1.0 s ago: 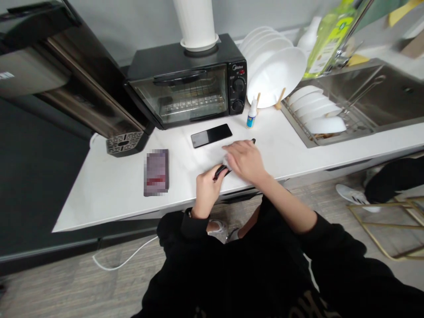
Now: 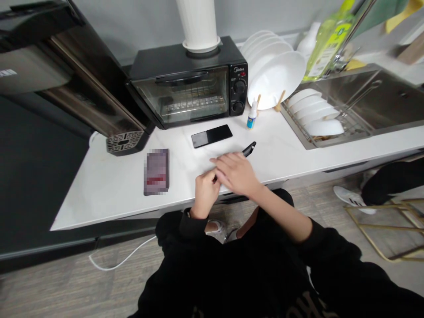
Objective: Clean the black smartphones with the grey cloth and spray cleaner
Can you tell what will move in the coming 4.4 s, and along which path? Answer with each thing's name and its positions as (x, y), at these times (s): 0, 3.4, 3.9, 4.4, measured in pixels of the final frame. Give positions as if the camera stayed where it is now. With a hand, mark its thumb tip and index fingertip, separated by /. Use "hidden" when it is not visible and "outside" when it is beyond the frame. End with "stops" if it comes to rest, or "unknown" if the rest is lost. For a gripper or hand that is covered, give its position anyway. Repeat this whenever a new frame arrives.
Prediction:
black translucent phone case: (236, 160) (227, 157) (223, 156) hidden
grey cleaning cloth: hidden (220, 139) (221, 137) (200, 160)
left hand: (220, 173)/(223, 175) (228, 161)/(228, 167) (224, 160)/(226, 167) (223, 170)/(223, 178)
right hand: (213, 172)/(210, 163) (208, 153)/(216, 157) (231, 125)/(223, 140) (191, 168)/(211, 167)

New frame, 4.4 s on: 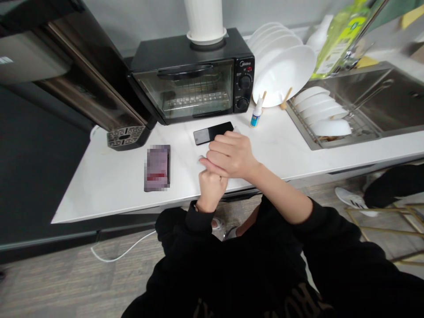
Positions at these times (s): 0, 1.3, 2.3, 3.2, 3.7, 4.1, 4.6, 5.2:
grey cleaning cloth: (202, 159) (235, 166) (243, 163) (223, 171) (225, 169) (239, 166) (249, 160) (250, 160)
left hand: (225, 170)/(224, 177) (218, 184)/(217, 159) (229, 187)/(218, 156) (224, 185)/(214, 154) (226, 184)/(215, 154) (226, 185)/(215, 153) stops
right hand: (193, 166)/(213, 166) (208, 188)/(210, 161) (245, 181)/(252, 154) (220, 207)/(220, 175) (216, 196)/(218, 167) (239, 181)/(238, 159) (243, 178)/(249, 153) (243, 176)/(251, 151)

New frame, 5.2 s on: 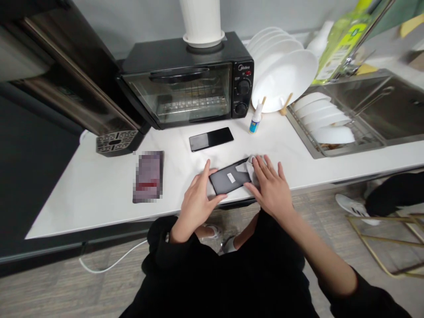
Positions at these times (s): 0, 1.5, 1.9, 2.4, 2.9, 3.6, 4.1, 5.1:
grey cleaning cloth: (250, 169) (245, 177) (249, 169) (248, 171) (256, 174) (219, 181) (224, 179) (247, 168)
right hand: (242, 185)/(251, 159) (230, 199)/(236, 168) (239, 189)/(245, 160) (237, 192)/(244, 162) (242, 197)/(250, 165) (209, 216)/(213, 179) (218, 205)/(220, 174) (240, 186)/(244, 161)

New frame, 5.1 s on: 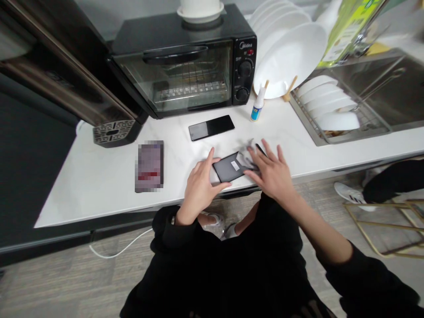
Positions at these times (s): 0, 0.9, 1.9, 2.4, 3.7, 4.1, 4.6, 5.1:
black translucent phone case: (238, 163) (227, 158) (227, 133) stops
black smartphone with white stickers on its back: (211, 127) (211, 127) (191, 137) (228, 171) (241, 167) stops
grey cleaning cloth: (248, 156) (272, 158) (239, 142) (254, 154) (223, 176) (235, 169) (245, 164) (257, 152)
left hand: (229, 183)/(215, 146) (206, 166)/(207, 175) (187, 148)/(185, 154) (218, 173)/(219, 160) (227, 187)/(216, 150) (227, 185)/(220, 150) stops
right hand: (241, 174)/(244, 150) (277, 160)/(273, 151) (244, 157)/(232, 146) (249, 160)/(245, 147) (228, 201)/(220, 178) (222, 190)/(224, 164) (223, 184)/(226, 158) (239, 169)/(247, 143)

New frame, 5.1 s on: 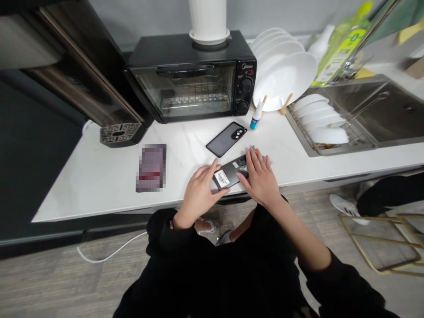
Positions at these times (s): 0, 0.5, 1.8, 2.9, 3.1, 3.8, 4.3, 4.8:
black smartphone with white stickers on its back: (237, 170) (235, 170) (237, 171) (238, 167) (238, 167) (239, 164) (244, 161) (246, 161)
grey cleaning cloth: (254, 159) (261, 162) (227, 174) (224, 173) (244, 167) (225, 174) (224, 175) (245, 158)
left hand: (226, 189)/(221, 157) (227, 192)/(219, 156) (223, 190)/(215, 155) (222, 189)/(216, 155) (226, 189)/(221, 155) (224, 186)/(217, 152) (220, 182)/(211, 150) (239, 185)/(219, 149)
right hand: (237, 174)/(245, 151) (247, 181)/(250, 158) (220, 207)/(219, 182) (207, 215)/(214, 178) (235, 200)/(234, 173) (218, 204)/(218, 176) (213, 193)/(214, 170) (239, 170)/(245, 150)

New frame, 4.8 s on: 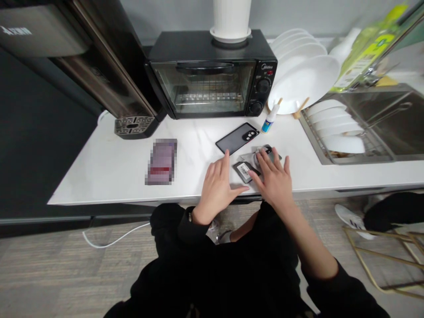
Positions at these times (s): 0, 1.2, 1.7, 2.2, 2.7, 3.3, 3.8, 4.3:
black smartphone with white stickers on its back: (256, 163) (249, 169) (245, 170) (242, 171) (243, 171) (242, 170) (243, 172) (236, 172)
grey cleaning cloth: (255, 160) (227, 175) (226, 172) (214, 174) (221, 173) (214, 169) (228, 174) (252, 170)
left hand: (247, 187)/(230, 149) (232, 184)/(233, 163) (231, 183)/(230, 162) (217, 182)/(221, 165) (228, 181)/(228, 167) (217, 184)/(216, 165) (234, 196)/(237, 169) (258, 194)/(259, 167)
right hand: (249, 172)/(255, 152) (255, 176)/(254, 152) (248, 184)/(250, 160) (249, 183)/(250, 161) (249, 183)/(249, 161) (248, 183)/(248, 160) (252, 183)/(250, 151) (250, 185)/(251, 153)

